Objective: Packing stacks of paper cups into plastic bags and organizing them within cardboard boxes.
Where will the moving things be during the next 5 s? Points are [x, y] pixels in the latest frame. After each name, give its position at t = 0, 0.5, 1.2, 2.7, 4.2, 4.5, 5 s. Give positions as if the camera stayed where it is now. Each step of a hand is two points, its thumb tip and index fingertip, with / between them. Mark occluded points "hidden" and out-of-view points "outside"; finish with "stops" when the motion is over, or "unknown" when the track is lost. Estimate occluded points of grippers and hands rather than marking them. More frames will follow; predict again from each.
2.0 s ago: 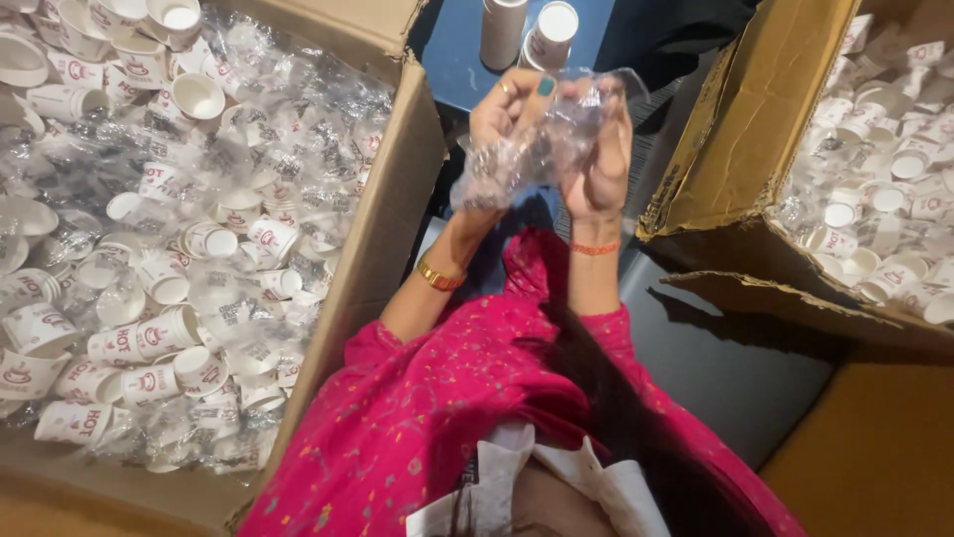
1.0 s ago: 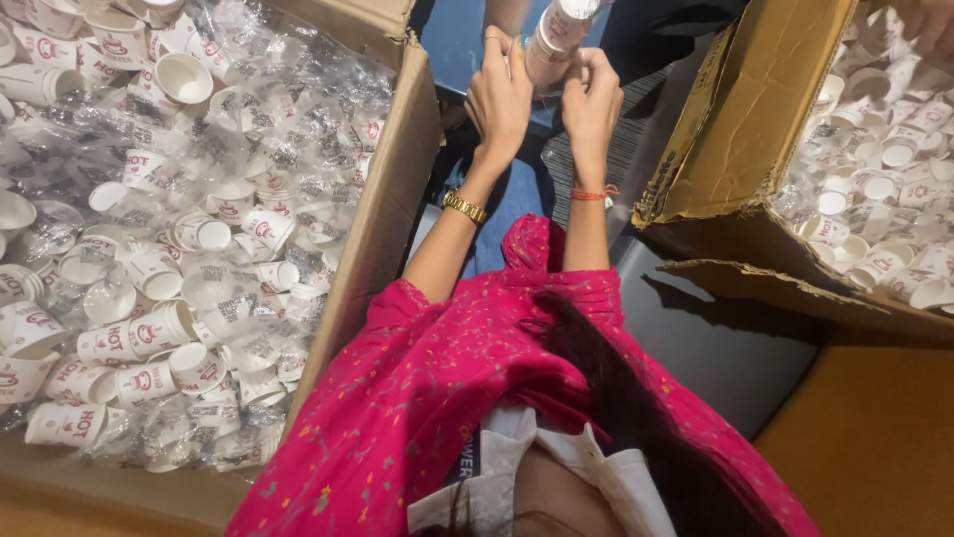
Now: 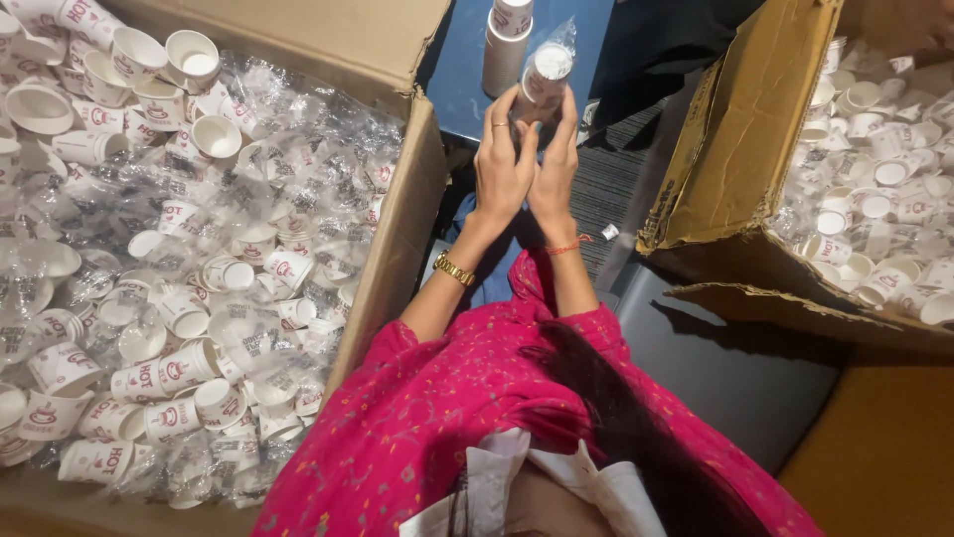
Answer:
stack of white paper cups: [543, 87] [545, 111] [594, 129] [554, 147] [536, 181] [533, 160] [537, 89]
clear plastic bag: [544, 82] [546, 111] [601, 131] [560, 150] [534, 180] [530, 159] [529, 85]
left hand: [535, 124]/[514, 86] [522, 137]/[514, 112] [562, 209]/[553, 207] [538, 192]/[545, 174] [533, 234]/[536, 220] [531, 221]/[522, 208] [495, 218]/[476, 177]
right hand: [526, 122]/[571, 86] [515, 192]/[554, 141] [576, 173]/[610, 154] [596, 224]/[570, 193] [570, 209]/[540, 207] [563, 199]/[541, 191] [627, 116]/[578, 113]

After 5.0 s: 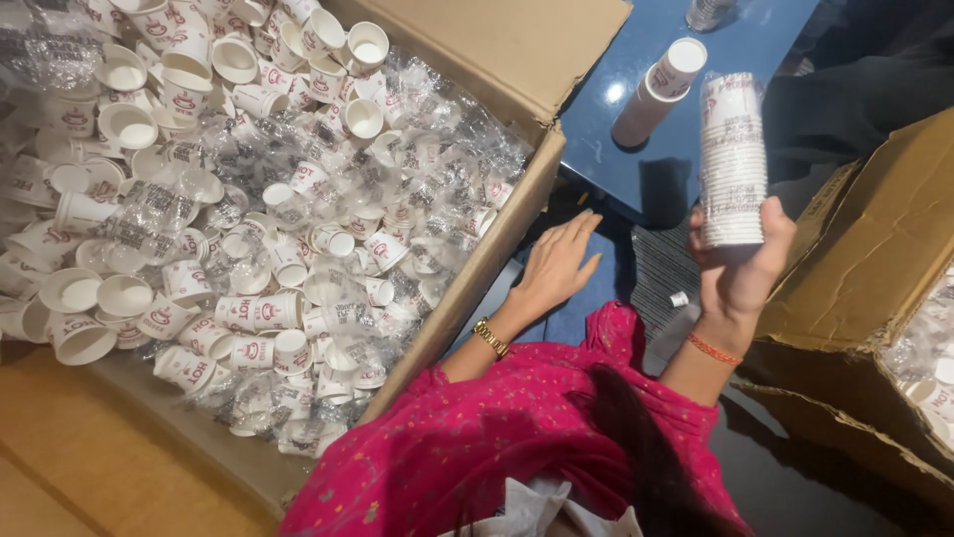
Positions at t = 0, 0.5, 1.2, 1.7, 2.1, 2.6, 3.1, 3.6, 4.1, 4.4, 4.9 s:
stack of white paper cups: [733, 161] [833, 124] [834, 23] outside outside hidden hidden hidden hidden hidden hidden
clear plastic bag: [733, 158] [837, 125] [834, 23] outside outside hidden hidden hidden hidden hidden hidden
clear plastic bag: hidden hidden hidden hidden hidden hidden hidden hidden [360, 329] [311, 257] [615, 198]
left hand: [597, 256]/[593, 212] [583, 302]/[601, 252] [581, 293]/[606, 249] [578, 293]/[602, 247] [582, 298]/[605, 244] [576, 312]/[586, 257] [400, 265]/[404, 224] [379, 356]/[332, 303] [363, 347]/[334, 333] [325, 281]/[299, 264] [596, 216]/[603, 185]
right hand: [783, 200]/[727, 182] [772, 147]/[779, 144] [765, 33]/[856, 9] [729, 56]/[820, 22] [679, 124]/[715, 92] [661, 125]/[675, 107] [631, 136]/[643, 122] [646, 134]/[657, 120] [673, 140]/[683, 127] [676, 143]/[686, 130] [690, 233]/[662, 216]

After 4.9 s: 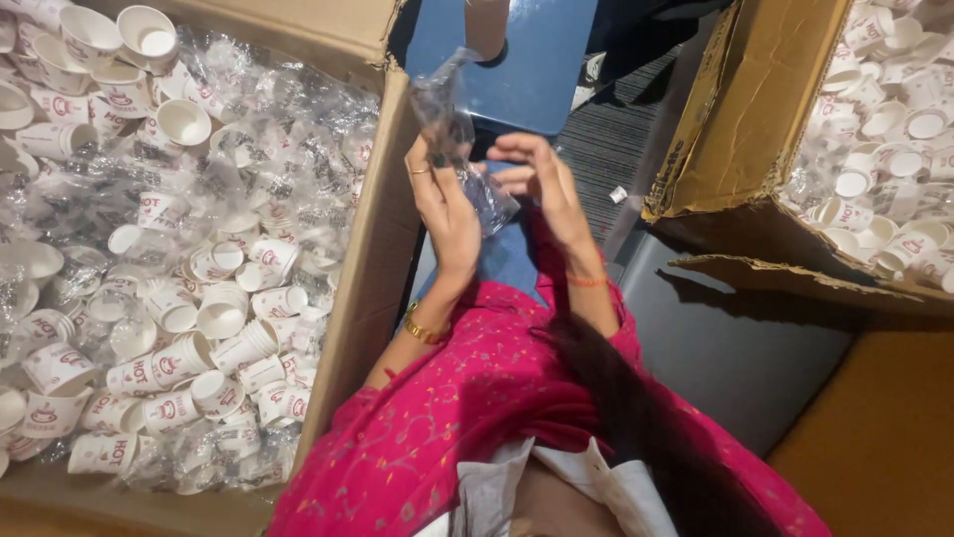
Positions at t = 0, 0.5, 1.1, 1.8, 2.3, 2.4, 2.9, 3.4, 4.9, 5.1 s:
stack of white paper cups: [486, 25] [486, 25] [486, 25] [486, 25] [481, 41] [491, 42] [527, 22] [543, 23] [543, 53] [660, 56]
clear plastic bag: [455, 137] [540, 192] [629, 95] outside [481, 40] [491, 41] [527, 21] [543, 28] [546, 49] [664, 54]
left hand: [443, 162]/[439, 128] [492, 154]/[516, 151] [508, 141]/[506, 126] outside [447, 32]/[442, 34] [461, 22]/[455, 30] [508, 50]/[499, 8] [510, 73]/[518, 66] [529, 124]/[523, 119] [573, 147]/[541, 95]
right hand: [540, 147]/[512, 139] [539, 187]/[538, 143] [565, 140]/[554, 113] outside [505, 46]/[507, 37] [482, 68]/[485, 24] [514, 85]/[549, 22] [547, 57]/[577, 55] [542, 125]/[564, 89] [642, 116]/[695, 94]

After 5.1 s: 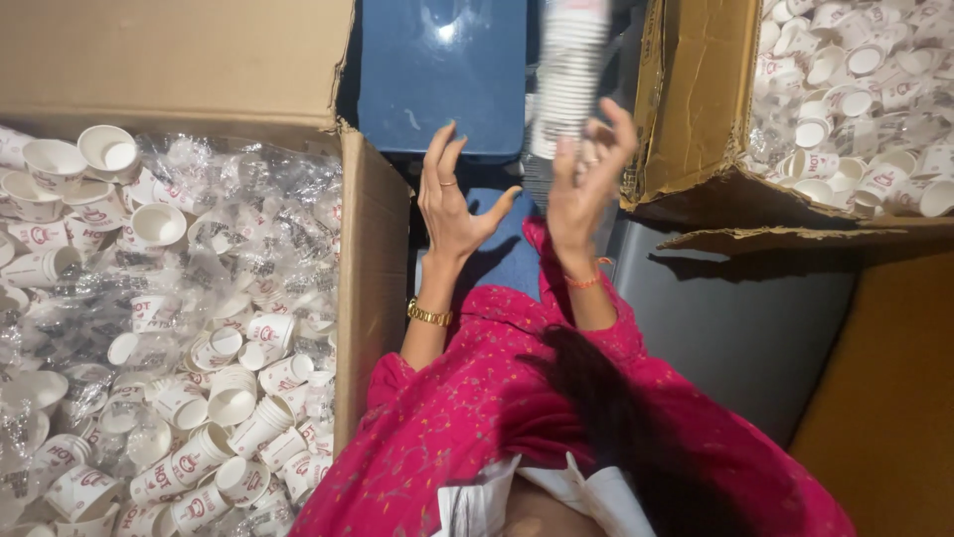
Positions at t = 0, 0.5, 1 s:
stack of white paper cups: [569, 75] [604, 60] outside
clear plastic bag: [569, 75] [605, 58] outside
left hand: [510, 180]/[462, 141] [487, 172]/[465, 130] [487, 146]/[467, 111]
right hand: [565, 138]/[612, 104] [582, 110]/[617, 88] outside

